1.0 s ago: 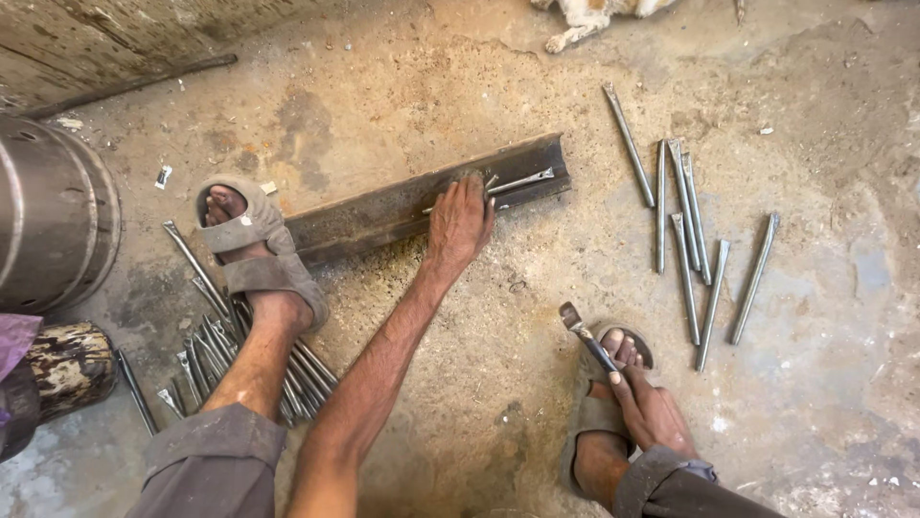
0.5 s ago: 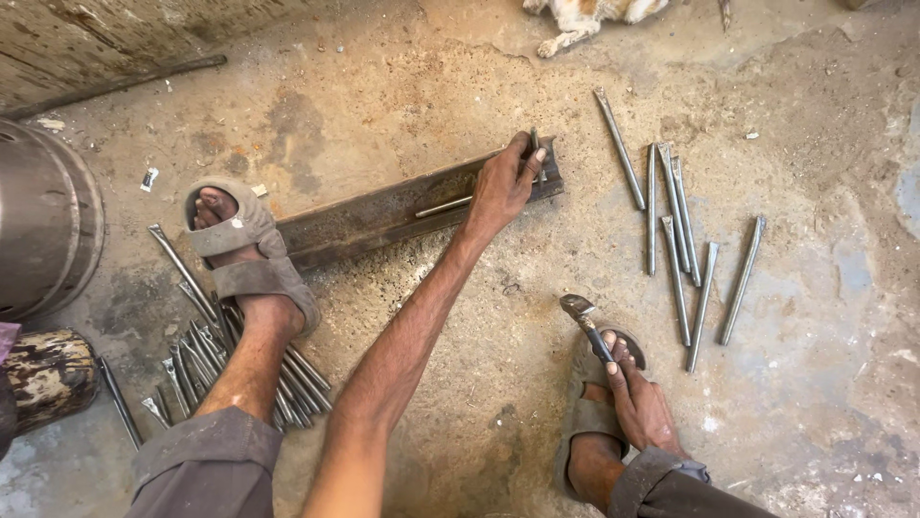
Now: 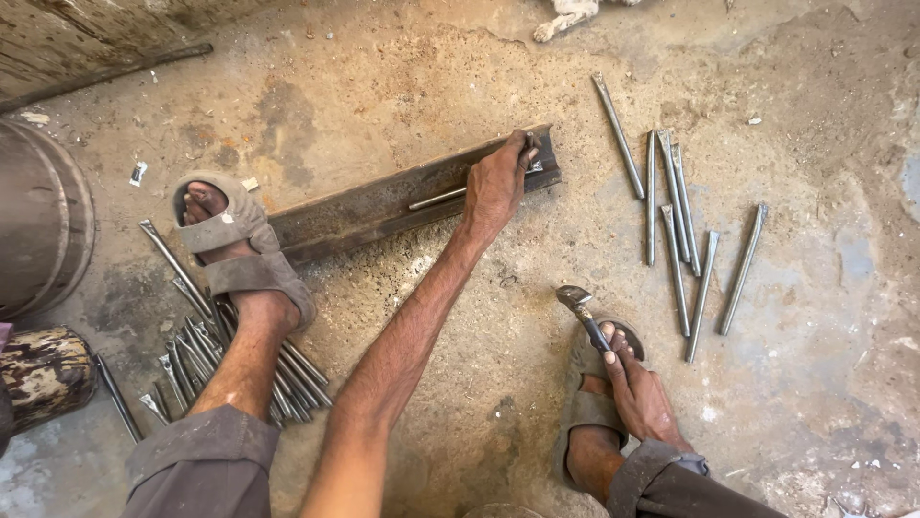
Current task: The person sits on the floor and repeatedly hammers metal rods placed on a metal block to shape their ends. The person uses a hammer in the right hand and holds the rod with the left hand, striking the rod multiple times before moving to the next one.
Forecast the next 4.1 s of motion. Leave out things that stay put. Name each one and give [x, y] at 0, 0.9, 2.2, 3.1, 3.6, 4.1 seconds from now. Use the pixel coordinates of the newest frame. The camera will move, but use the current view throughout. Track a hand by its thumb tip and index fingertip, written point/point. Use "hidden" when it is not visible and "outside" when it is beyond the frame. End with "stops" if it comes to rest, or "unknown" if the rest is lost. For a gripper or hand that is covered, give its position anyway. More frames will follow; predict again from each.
hammer with dark handle: [591, 325] [636, 161] [597, 346] [600, 348] [621, 341] [658, 355]
steel rod with flattened end: [466, 190] [466, 190] [475, 192] [120, 327] hidden hidden
short metal punch: [529, 150] hidden [472, 167] hidden hidden [466, 263]
left hand: [528, 153]/[528, 144] [526, 159]/[537, 163] [471, 203]/[460, 162] [138, 328]/[97, 310] [160, 368]/[170, 366] [482, 291]/[463, 268]
right hand: [611, 355]/[618, 345] [641, 209]/[626, 233] [617, 381]/[622, 373] [609, 380]/[610, 373] [618, 376]/[617, 367] [635, 395]/[646, 388]

